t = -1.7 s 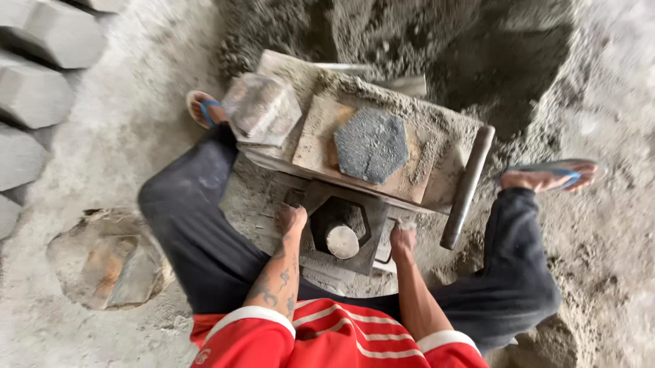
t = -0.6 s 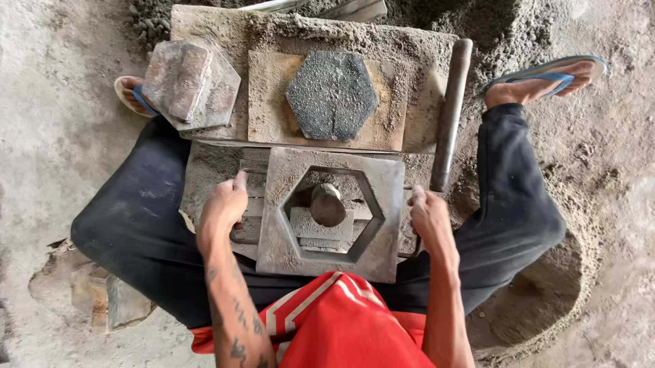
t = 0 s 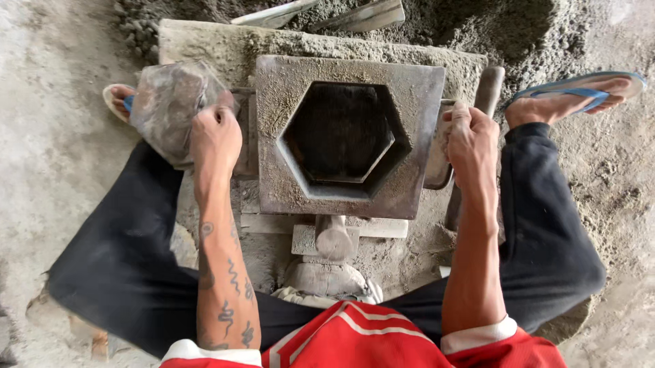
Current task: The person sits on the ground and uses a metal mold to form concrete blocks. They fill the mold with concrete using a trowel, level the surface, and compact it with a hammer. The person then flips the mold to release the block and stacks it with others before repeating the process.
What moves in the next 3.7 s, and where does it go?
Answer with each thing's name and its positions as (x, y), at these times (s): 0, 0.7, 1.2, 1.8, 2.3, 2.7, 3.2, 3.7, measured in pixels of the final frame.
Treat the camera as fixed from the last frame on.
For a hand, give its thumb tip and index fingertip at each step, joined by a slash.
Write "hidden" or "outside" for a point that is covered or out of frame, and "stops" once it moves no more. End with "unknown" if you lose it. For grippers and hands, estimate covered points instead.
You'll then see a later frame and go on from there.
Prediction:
square metal mold with hexagonal cavity: (346, 137) (351, 154) stops
flat gray scraper paddle: (276, 12) (276, 12) (295, 13) outside outside (301, 6) outside hidden
angled metal scoop trowel: (362, 17) (362, 17) (348, 31) outside outside outside outside hidden
left hand: (221, 100)/(231, 127) (268, 1)/(258, 15) outside/(277, 6) outside outside (305, 10)/outside outside (310, 54)/outside
right hand: (463, 107)/(447, 125) (456, 25)/(453, 34) (377, 7)/(360, 7) outside (391, 3)/(387, 0) (372, 56)/(375, 57) (392, 33)/(390, 43) (421, 63)/(424, 42)

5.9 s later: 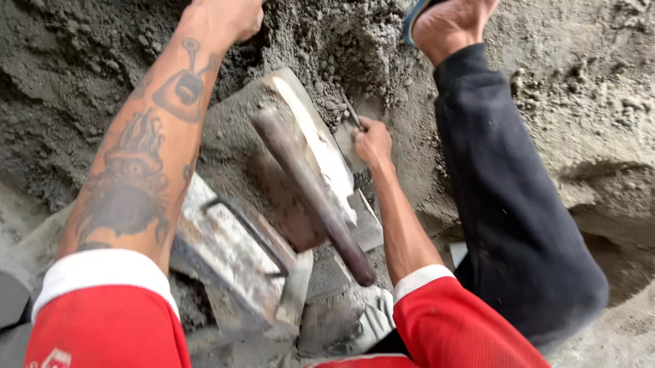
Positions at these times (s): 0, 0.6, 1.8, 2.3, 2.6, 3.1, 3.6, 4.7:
flat gray scraper paddle: hidden (253, 15) outside (5, 365) outside outside outside outside
angled metal scoop trowel: (351, 128) hidden outside (63, 347) (14, 338) (90, 355) outside (90, 308)
left hand: (260, 18)/(256, 10) (240, 35)/(244, 33) outside outside/(34, 367) outside outside outside outside
right hand: (355, 138)/(353, 129) (338, 77)/(329, 76) outside (132, 357)/(119, 349) (85, 337)/(67, 334) outside/(143, 354) outside (119, 320)/(118, 304)

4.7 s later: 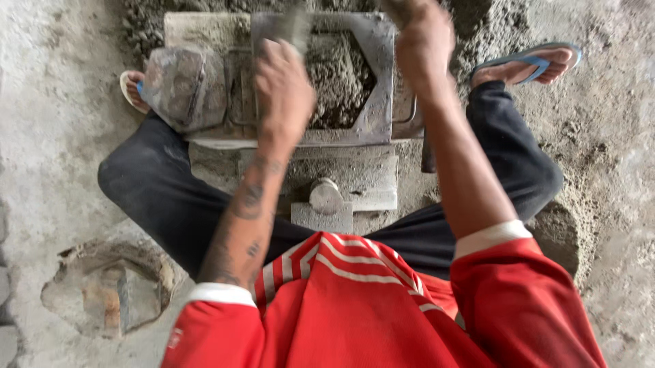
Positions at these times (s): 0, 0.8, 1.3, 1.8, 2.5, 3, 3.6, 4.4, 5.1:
flat gray scraper paddle: (294, 31) (301, 32) (397, 24) (447, 20) (456, 21) (500, 26) outside (256, 29) (305, 24)
angled metal scoop trowel: (394, 10) (381, 39) (469, 110) (433, 99) (465, 74) (508, 100) (431, 105) (314, 31) (392, 92)
left hand: (290, 81)/(288, 56) (301, 65)/(302, 60) unknown
right hand: (401, 25)/(396, 23) (404, 77)/(394, 79) (469, 130)/(475, 132) (436, 111)/(431, 110) (465, 80)/(475, 85) (513, 109)/(506, 103) (442, 108)/(440, 113) (363, 42)/(351, 35) (399, 95)/(416, 108)

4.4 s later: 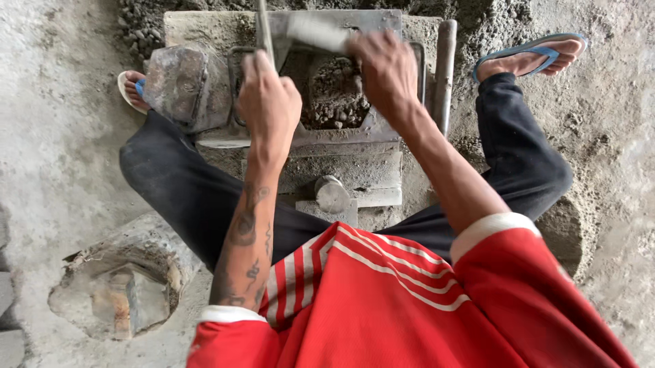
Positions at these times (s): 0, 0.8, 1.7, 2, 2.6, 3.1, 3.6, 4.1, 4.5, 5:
flat gray scraper paddle: (264, 36) (313, 29) (297, 27) (276, 52) (306, 38) (301, 21) (298, 9) outside (293, 4) hidden
angled metal scoop trowel: (322, 36) (400, 95) (372, 25) (349, 17) (349, 67) (349, 104) outside (328, 15) (335, 20) hidden
left hand: (275, 79)/(272, 61) (293, 46)/(305, 20) (294, 70)/(281, 49) (283, 89)/(275, 81) (305, 70)/(299, 51) (293, 38)/(317, 33) outside outside/(287, 17) (279, 13)/(280, 15) outside/(254, 8)
right hand: (372, 47)/(360, 39) (409, 100)/(426, 112) (408, 58)/(402, 56) (394, 41)/(386, 40) (418, 89)/(405, 79) (380, 98)/(378, 99) outside (345, 13)/(354, 12) (351, 15)/(349, 6) outside/(365, 2)

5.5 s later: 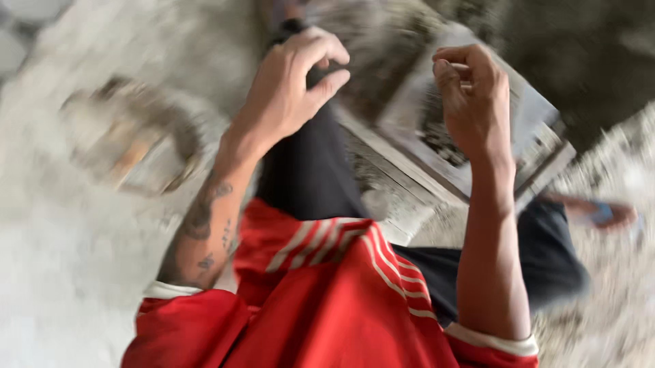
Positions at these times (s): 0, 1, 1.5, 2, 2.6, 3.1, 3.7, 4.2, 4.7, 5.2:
hexagonal press lid with wooden handle: (138, 151) (266, 114) (160, 145) (438, 79) (421, 68) (425, 73) (423, 78) (409, 85) stops
long metal hammering rod: (540, 179) (540, 179) (540, 179) (540, 179) (540, 179) (540, 179) (578, 132) hidden (511, 78) (504, 94)
left hand: (341, 79)/(341, 68) (261, 135)/(252, 117) (164, 169)/(133, 149) (442, 99)/(469, 50) (405, 92)/(429, 64) (412, 73)/(435, 65) (432, 112)/(424, 71) (393, 103)/(409, 27) (376, 108)/(396, 38) (383, 106)/(401, 34)
right hand: (441, 68)/(434, 64) (288, 153)/(288, 110) (182, 152)/(167, 119) (457, 71)/(454, 66) (452, 62)/(445, 86) (465, 82)/(459, 75) (491, 171)/(491, 179) (569, 105)/(504, 135) (443, 104)/(417, 136) (456, 115)/(424, 141)

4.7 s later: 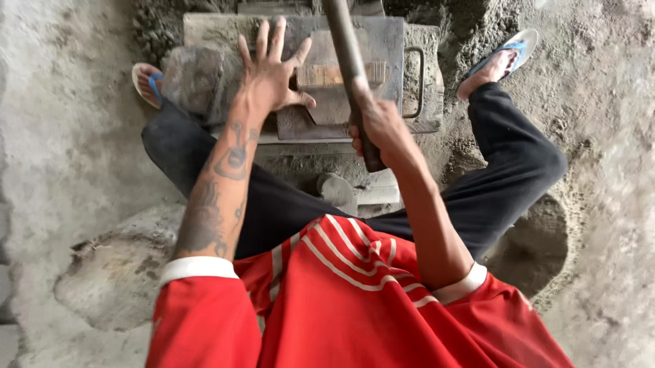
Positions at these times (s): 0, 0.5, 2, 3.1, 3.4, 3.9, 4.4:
long metal hammering rod: (351, 72) (370, 87) (348, 95) (381, 96) (381, 96) (363, 99) (399, 103)
left hand: (317, 109)/(309, 42) (322, 104)/(312, 36) (318, 110)/(311, 43) (319, 110)/(315, 40) (321, 110)/(315, 42) (319, 109)/(314, 38) (352, 94)/(335, 32)
right hand: (358, 89)/(351, 123) (378, 91)/(364, 124) (358, 114)/(345, 155) (390, 116)/(386, 149) (395, 108)/(380, 143) (375, 113)/(367, 143) (414, 116)/(397, 147)

